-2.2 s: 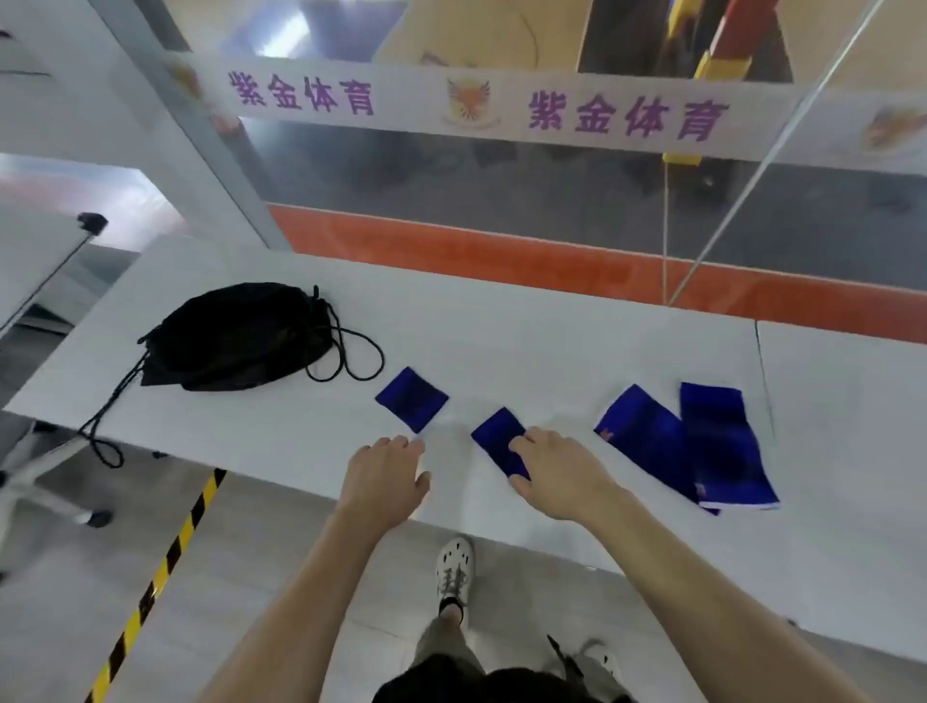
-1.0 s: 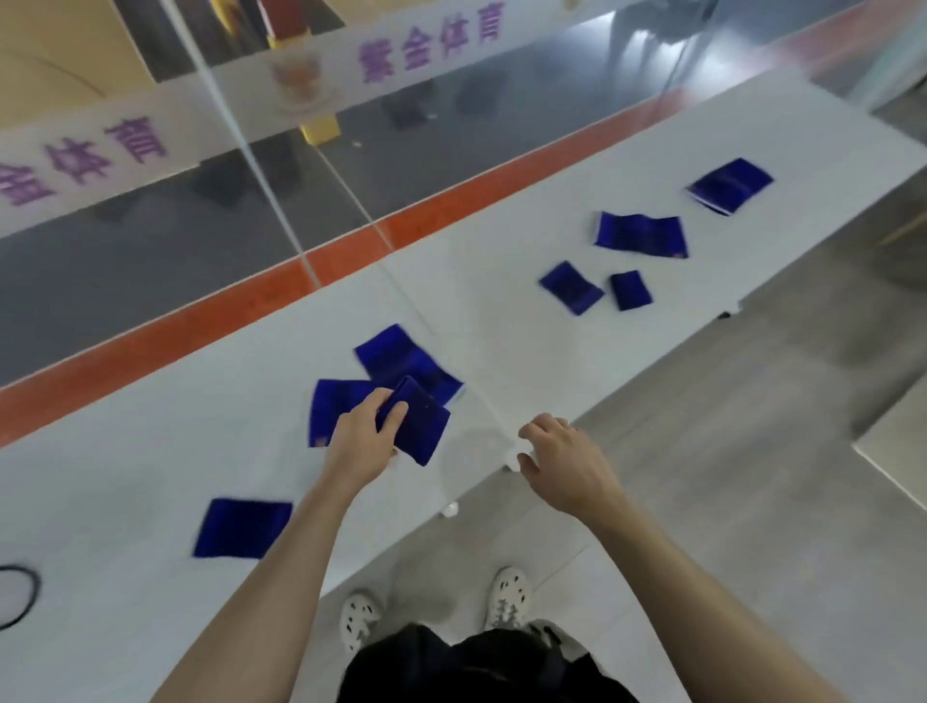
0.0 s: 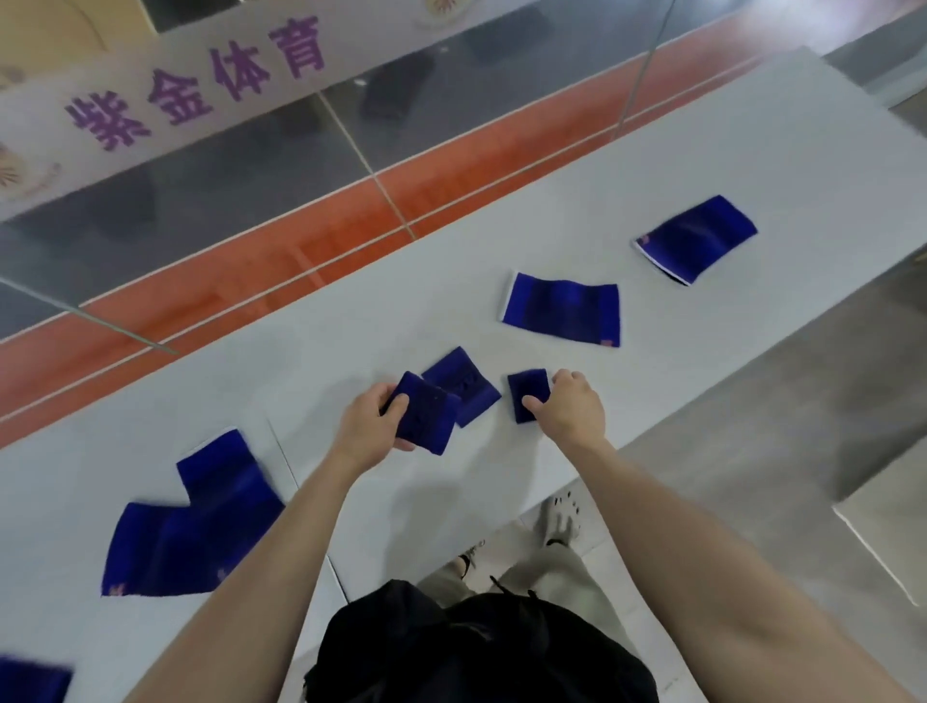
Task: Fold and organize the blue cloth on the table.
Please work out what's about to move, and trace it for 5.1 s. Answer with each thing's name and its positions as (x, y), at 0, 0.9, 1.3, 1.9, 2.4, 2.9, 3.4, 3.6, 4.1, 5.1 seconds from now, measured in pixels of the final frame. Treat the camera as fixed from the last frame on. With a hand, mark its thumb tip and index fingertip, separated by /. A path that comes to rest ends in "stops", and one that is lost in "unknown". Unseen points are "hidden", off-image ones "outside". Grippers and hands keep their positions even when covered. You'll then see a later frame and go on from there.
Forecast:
small blue cloth band: (423, 412) (463, 373) (431, 376) (369, 364) (382, 378) (389, 376) (418, 363) (425, 372) (413, 383) (385, 431)
small blue cloth band: (529, 394) (501, 356) (454, 357) (407, 375) (407, 385) (409, 381) (428, 365) (433, 374) (458, 395) (501, 421)
left hand: (401, 397)/(409, 397) (441, 397)/(466, 382) (445, 372)/(445, 355) (363, 379)/(368, 363) (367, 378)/(369, 366) (360, 351)/(375, 360) (390, 361)/(391, 353) (398, 376)/(396, 365) (393, 393)/(402, 388) (368, 459)/(350, 436)
right hand: (531, 397)/(556, 388) (522, 346)/(506, 340) (475, 352)/(463, 351) (452, 344)/(449, 339) (440, 374)/(447, 369) (438, 360)/(446, 355) (453, 352)/(447, 335) (457, 353)/(454, 341) (479, 361)/(471, 354) (506, 389)/(503, 382)

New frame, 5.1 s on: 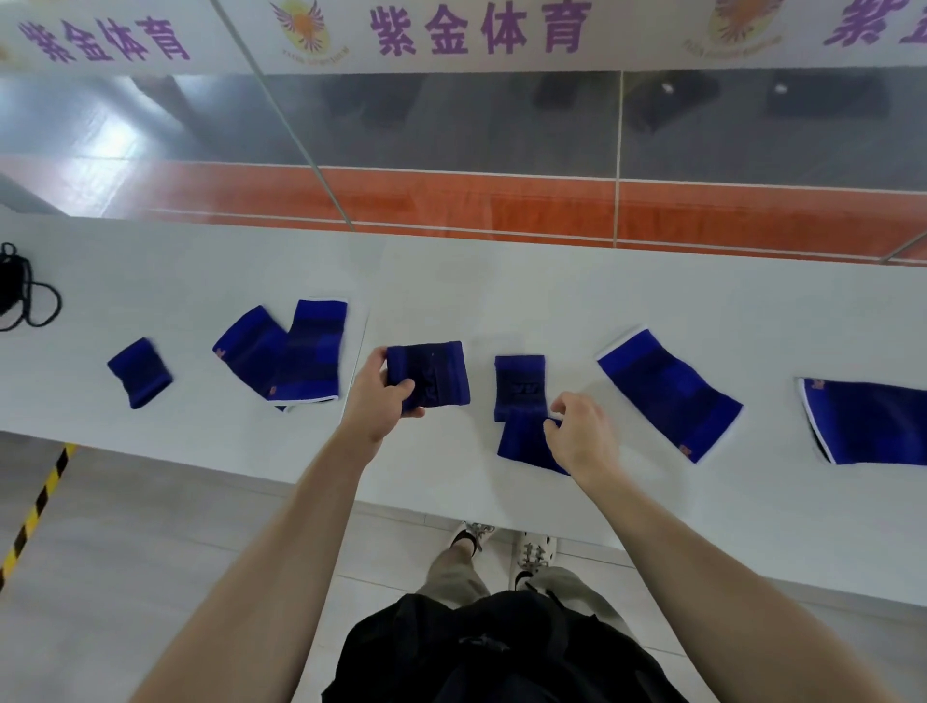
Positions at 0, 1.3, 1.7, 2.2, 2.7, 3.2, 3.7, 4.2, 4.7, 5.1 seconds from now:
small blue cloth band: (427, 374) (454, 325) (458, 319) (448, 326) (389, 347) (293, 331) (158, 301) (147, 303) (158, 304) (154, 298)
small blue cloth band: (520, 387) (467, 331) (450, 320) (440, 330) (380, 350) (270, 331) (122, 296) (111, 297) (128, 300) (128, 295)
left hand: (405, 386)/(406, 361) (426, 307)/(450, 315) (436, 310)/(447, 301) (424, 316)/(429, 311) (365, 335)/(369, 335) (272, 320)/(266, 322) (109, 296)/(143, 292) (114, 315)/(125, 288) (118, 288)/(123, 288) (118, 294)/(141, 279)
right hand: (556, 419)/(558, 412) (491, 328)/(489, 321) (483, 314)/(486, 313) (472, 326)/(474, 324) (410, 345)/(431, 322) (293, 334)/(296, 319) (152, 280)/(152, 286) (129, 283)/(137, 285) (126, 280)/(171, 278) (126, 286)/(147, 275)

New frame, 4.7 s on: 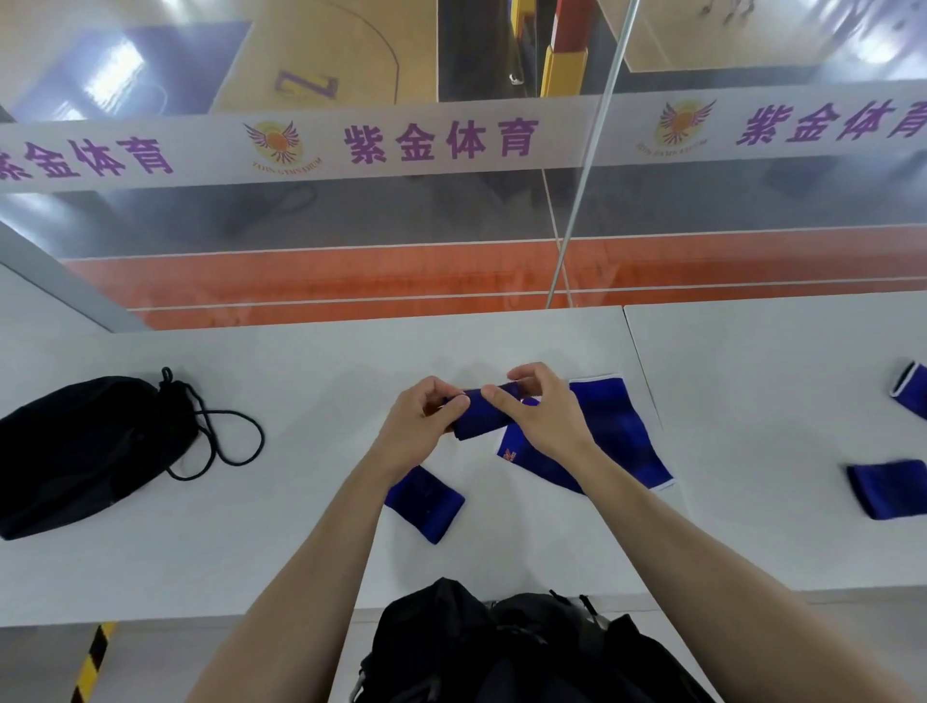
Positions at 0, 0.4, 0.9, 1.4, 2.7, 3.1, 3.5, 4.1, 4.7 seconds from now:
small blue cloth band: (485, 410) (469, 404) (463, 400) (420, 424) (344, 426) (344, 436) stops
small blue cloth band: (424, 503) (424, 503) (424, 503) (424, 503) (424, 503) (432, 505) (553, 420) (794, 428) (770, 474)
small blue cloth band: (485, 410) (469, 404) (463, 400) (420, 424) (344, 426) (344, 436) stops
small blue cloth band: (888, 488) (888, 488) (888, 488) (888, 488) (888, 488) (888, 488) (888, 488) (866, 490) (872, 490)
left hand: (461, 398)/(461, 397) (450, 406)/(461, 385) (443, 398)/(456, 372) (411, 426)/(418, 438) (389, 447)/(376, 438) (419, 491)/(414, 477) (540, 424)/(549, 410) (754, 408)/(756, 410) (743, 453)/(724, 460)
right hand: (488, 387)/(509, 378) (477, 395)/(486, 378) (475, 383)/(487, 387) (429, 418)/(432, 404) (434, 480)/(444, 477) (481, 483)/(485, 477) (650, 451)/(647, 446) (909, 498)/(878, 440) (919, 501)/(899, 488)

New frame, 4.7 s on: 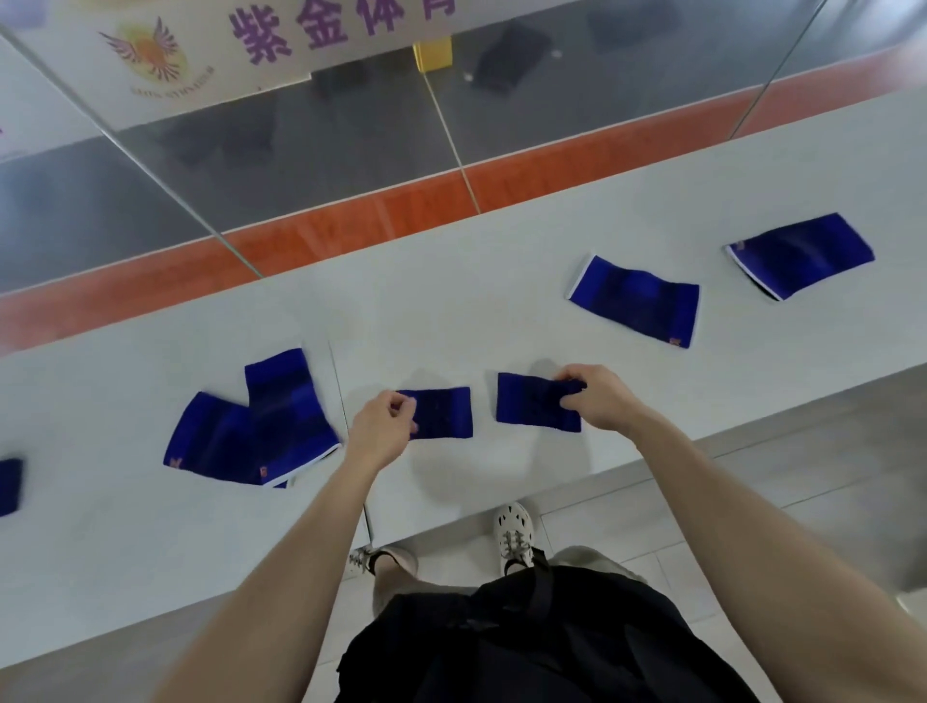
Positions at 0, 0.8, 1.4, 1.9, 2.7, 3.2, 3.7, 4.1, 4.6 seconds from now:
small blue cloth band: (435, 413) (431, 399) (433, 418) (440, 422) (452, 396) (391, 391) (210, 430) (45, 460) (88, 468)
small blue cloth band: (539, 401) (417, 445) (435, 416) (440, 420) (452, 396) (392, 391) (213, 430) (49, 459) (90, 468)
left hand: (408, 398)/(405, 407) (398, 428)/(406, 412) (408, 421)/(388, 409) (417, 423)/(409, 407) (446, 390)/(445, 380) (375, 367)/(385, 348) (183, 413)/(205, 394) (18, 471)/(43, 448) (15, 517)/(14, 488)
right hand: (572, 403)/(553, 395) (457, 449)/(442, 430) (465, 412)/(474, 406) (477, 408)/(467, 392) (473, 392)/(484, 392) (414, 383)/(418, 371) (199, 396)/(216, 410) (41, 441)/(74, 438) (91, 458)/(114, 445)

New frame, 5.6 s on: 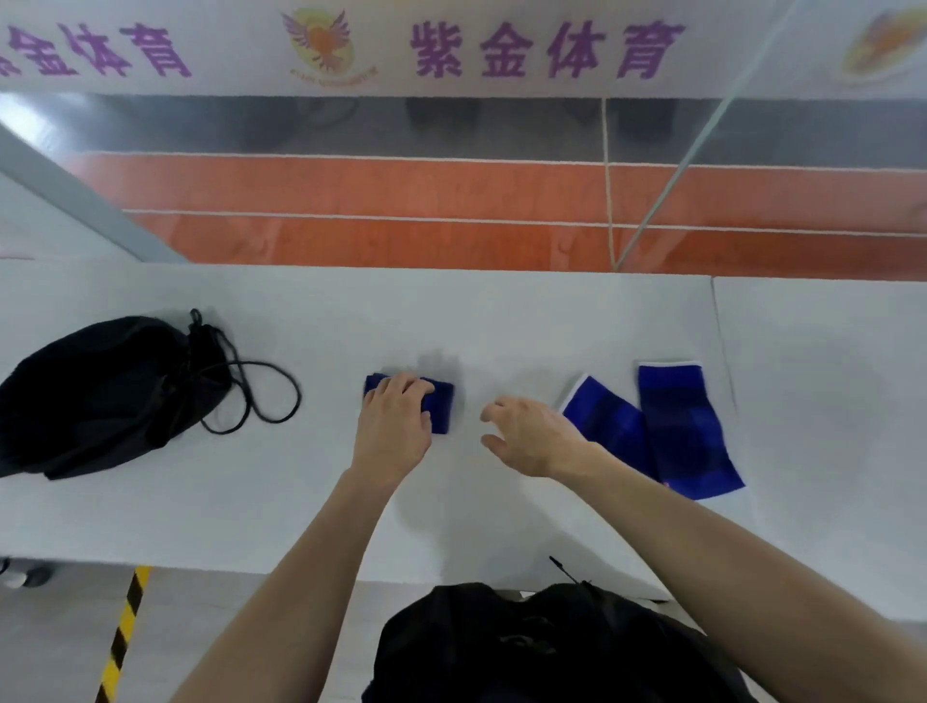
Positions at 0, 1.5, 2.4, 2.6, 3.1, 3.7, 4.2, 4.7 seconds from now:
large blue white-edged cloth sleeve: (687, 429) (774, 444) (653, 439) (653, 437) (657, 426) (661, 437) (648, 434) (682, 379)
large blue white-edged cloth sleeve: (608, 423) (608, 423) (608, 423) (608, 423) (660, 429) (663, 440) (651, 434) (686, 380)
left hand: (420, 414)/(426, 391) (728, 418)/(721, 416) (578, 426)/(572, 436) (578, 425)/(564, 427) (583, 411)/(574, 394) (598, 439)/(614, 421) (592, 408)/(587, 393) (624, 395)/(609, 348)
right hand: (485, 429)/(489, 416) (812, 467)/(807, 464) (717, 465)/(712, 460) (722, 466)/(714, 462) (707, 464)/(721, 443) (673, 448)/(671, 408) (677, 431)/(666, 430) (724, 385)/(708, 362)

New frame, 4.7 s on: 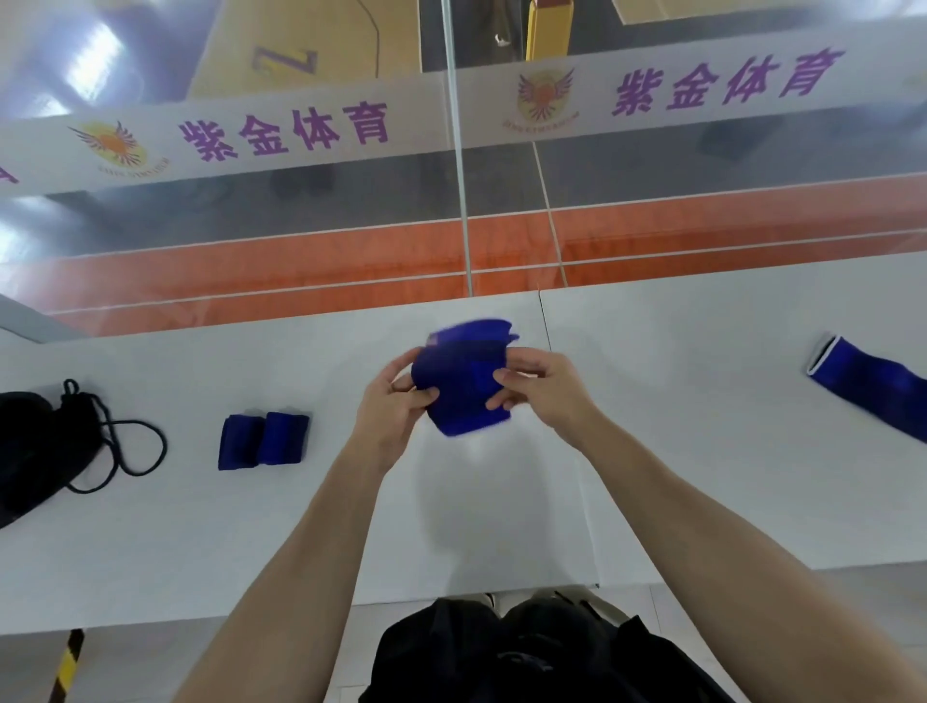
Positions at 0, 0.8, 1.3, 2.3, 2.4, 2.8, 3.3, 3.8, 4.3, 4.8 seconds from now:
large blue white-edged cloth sleeve: (466, 377) (473, 406) (475, 412) (386, 448) (385, 451) (365, 435) (349, 432) (338, 424) (338, 424) hidden
large blue white-edged cloth sleeve: (466, 377) (466, 409) (475, 412) (388, 448) (389, 452) (368, 435) (350, 432) (338, 424) (338, 424) hidden
left hand: (434, 399)/(424, 360) (443, 369)/(455, 351) (426, 368)/(439, 356) (345, 452)/(342, 424) (317, 445)/(317, 427) (276, 457)/(275, 424) (275, 450)/(275, 421) (488, 448)/(495, 425) (771, 504)/(759, 477) (892, 438)/(885, 414)
right hand: (506, 378)/(494, 360) (466, 398)/(468, 377) (484, 375)/(482, 363) (387, 476)/(396, 432) (388, 480)/(396, 434) (350, 465)/(348, 428) (345, 457)/(341, 425) (596, 482)/(603, 464) outside outside

